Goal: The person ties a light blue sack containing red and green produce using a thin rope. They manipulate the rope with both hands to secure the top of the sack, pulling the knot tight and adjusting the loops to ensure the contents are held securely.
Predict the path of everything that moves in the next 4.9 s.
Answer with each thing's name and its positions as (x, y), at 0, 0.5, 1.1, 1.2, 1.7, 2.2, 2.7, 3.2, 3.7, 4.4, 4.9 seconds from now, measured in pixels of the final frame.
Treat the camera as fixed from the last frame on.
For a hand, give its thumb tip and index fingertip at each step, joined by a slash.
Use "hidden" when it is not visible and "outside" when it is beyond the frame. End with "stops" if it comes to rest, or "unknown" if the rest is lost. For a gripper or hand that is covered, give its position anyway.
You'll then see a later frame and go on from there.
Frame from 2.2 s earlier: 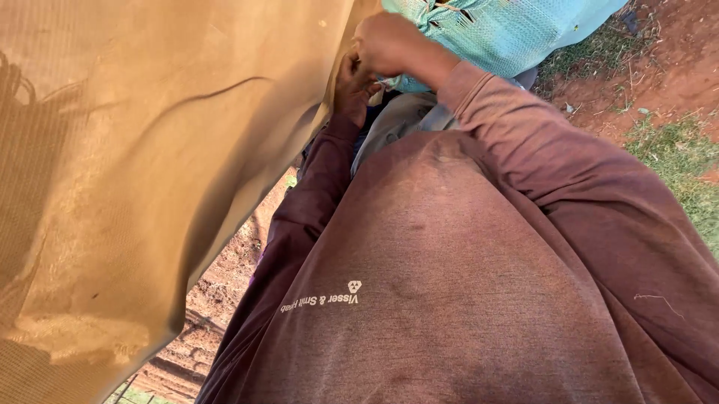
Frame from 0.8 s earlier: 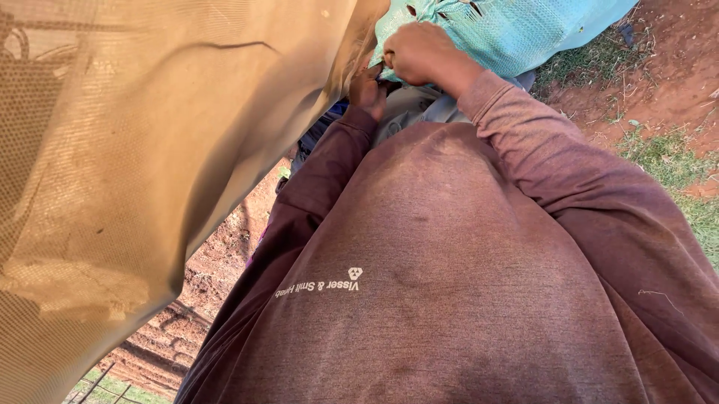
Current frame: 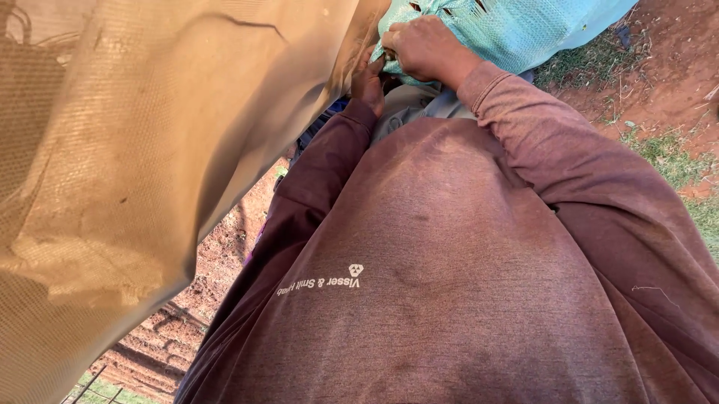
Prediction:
light blue woven sack: (494, 28) (503, 17) (509, 12) (506, 10) (513, 10) (515, 9) (516, 4) (519, 3) (507, 8) (513, 3) outside
thin beige rope: (385, 56) (389, 50) (390, 44) (389, 43) (392, 41) (395, 43) (399, 37) (401, 33) (401, 38) (399, 43) (396, 35)
left hand: (383, 53)/(379, 39) (386, 52)/(383, 39) (383, 47)/(382, 35) (384, 47)/(381, 35) (378, 46)/(385, 34) (401, 53)/(395, 34) (398, 48)/(403, 33) (399, 42)/(396, 37) (395, 39)/(392, 40) (393, 38)/(394, 21) (394, 37)/(396, 16)
right hand: (399, 49)/(395, 53) (393, 41)/(401, 50) (390, 44)/(386, 44) (392, 43)/(391, 35) (396, 34)/(393, 21) (397, 35)/(392, 18) (410, 23)/(396, 12) (403, 33)/(402, 27) (400, 41)/(414, 49) (408, 42)/(414, 42) (388, 32)/(414, 34)

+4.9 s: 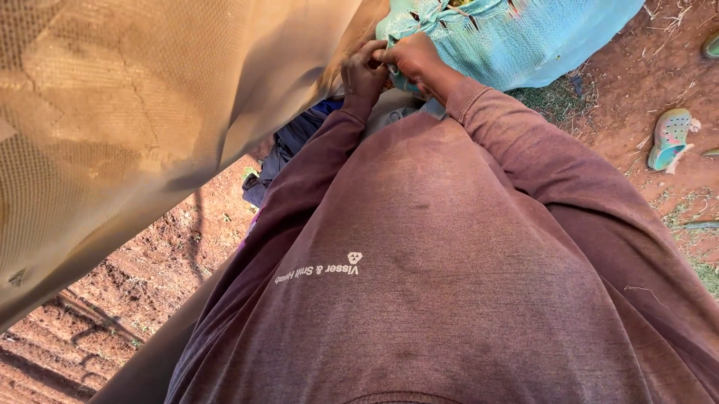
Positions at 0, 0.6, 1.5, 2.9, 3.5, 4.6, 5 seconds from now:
light blue woven sack: (494, 38) (495, 42) (488, 34) (491, 23) (476, 27) (483, 33) (465, 37)
thin beige rope: (384, 58) (388, 60) (383, 57) (529, 82) (374, 59) (406, 33) hidden
left hand: (382, 60)/(386, 41) (388, 58)/(371, 53) (374, 59)/(374, 58) (387, 66)/(384, 70) (377, 74)/(377, 78) (393, 45)/(395, 36) (398, 36)/(395, 35)

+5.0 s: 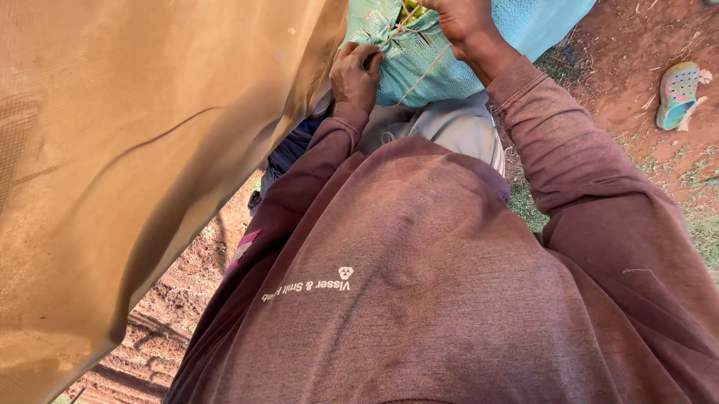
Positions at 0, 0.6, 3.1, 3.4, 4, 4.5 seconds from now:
light blue woven sack: (455, 43) (459, 40) (477, 75) (480, 67) (485, 47) (478, 58)
thin beige rope: hidden hidden (416, 15) (423, 3) outside outside
left hand: (385, 53)/(382, 52) (386, 43)/(388, 46) (392, 19)/(398, 19) (393, 11)/(402, 13) (404, 5)/(413, 9) (395, 17)/(414, 4)

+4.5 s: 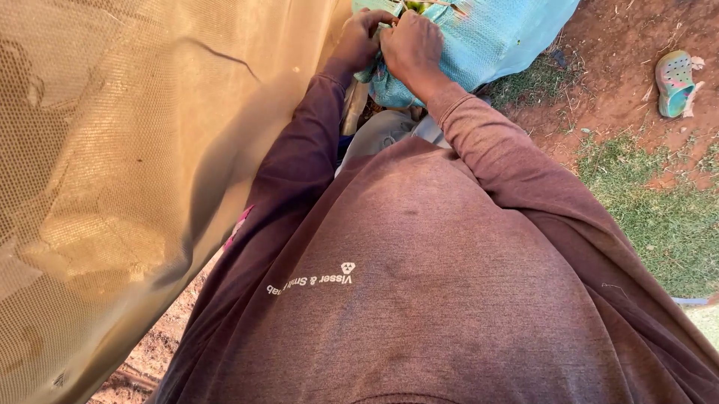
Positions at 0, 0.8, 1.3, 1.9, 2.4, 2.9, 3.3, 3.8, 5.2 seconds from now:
light blue woven sack: (463, 39) (466, 42) (460, 32) (458, 38) (450, 50) stops
thin beige rope: (400, 16) (398, 24) (399, 26) (403, 35) (401, 36) (383, 48) (379, 45) (375, 82) (341, 105)
left hand: (383, 35)/(399, 21) (393, 23)/(402, 20) (397, 23)/(401, 22) (395, 26)/(398, 23) (399, 49)/(404, 42) (361, 54)/(374, 60) (346, 56)/(366, 54) (343, 76)/(354, 68) (299, 106)/(300, 132)
right hand: (388, 24)/(402, 31) (393, 28)/(409, 44) (389, 44)/(396, 58) (405, 48)/(397, 53) (402, 51)/(392, 45) (388, 53)/(384, 45) (383, 38)/(388, 27) (346, 171)/(349, 175) (385, 116)/(385, 120)

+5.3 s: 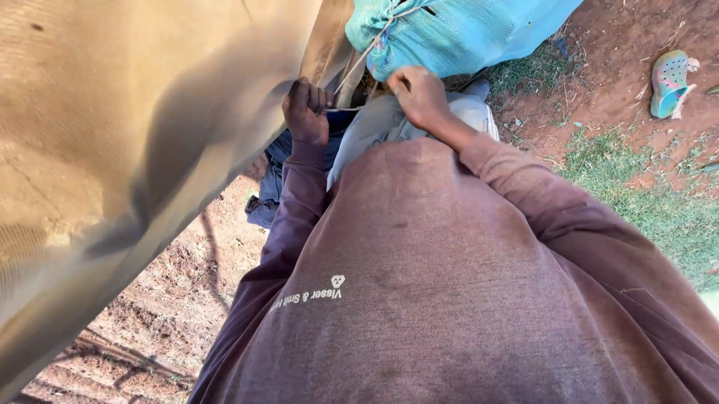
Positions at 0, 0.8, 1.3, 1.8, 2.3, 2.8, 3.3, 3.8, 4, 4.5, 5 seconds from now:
light blue woven sack: (458, 31) (480, 13) (484, 12) (485, 12) (486, 17) (491, 12) (489, 15) (484, 19) (484, 19) (489, 16) (481, 19)
thin beige rope: (351, 76) (411, 9) outside outside outside outside outside outside (425, 3) (417, 7) (365, 58)
left hand: (305, 78)/(302, 107) outside/(400, 2) (408, 4)/(403, 2) (403, 5)/outside outside outside outside (387, 25)/(391, 45) (383, 14)/(386, 32) (367, 31)/(374, 37) (310, 127)/(304, 148)
right hand: (393, 82)/(386, 91) outside outside outside (434, 7)/outside (440, 2)/outside outside outside outside (389, 67)/(392, 17) (441, 45)/(444, 32)

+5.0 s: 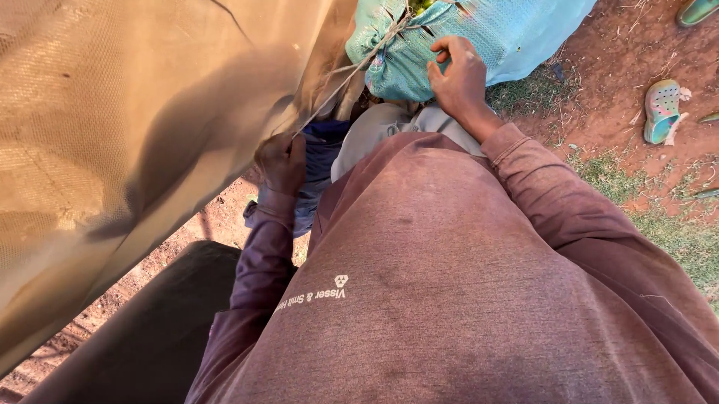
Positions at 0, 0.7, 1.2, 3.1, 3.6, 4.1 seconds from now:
light blue woven sack: (466, 40) (457, 49) (458, 48) (467, 59) (477, 60) (477, 60)
thin beige rope: (354, 72) (352, 94) (330, 104) (427, 29) (428, 41) (419, 34)
left hand: (299, 134)/(292, 155) (304, 132)/(311, 158) (274, 139)/(280, 162) (426, 19)/(420, 21) (413, 26)/(415, 28) (404, 29)/(419, 23)
right hand: (428, 62)/(430, 50) (381, 42)/(384, 54) (354, 59)/(365, 74) unknown

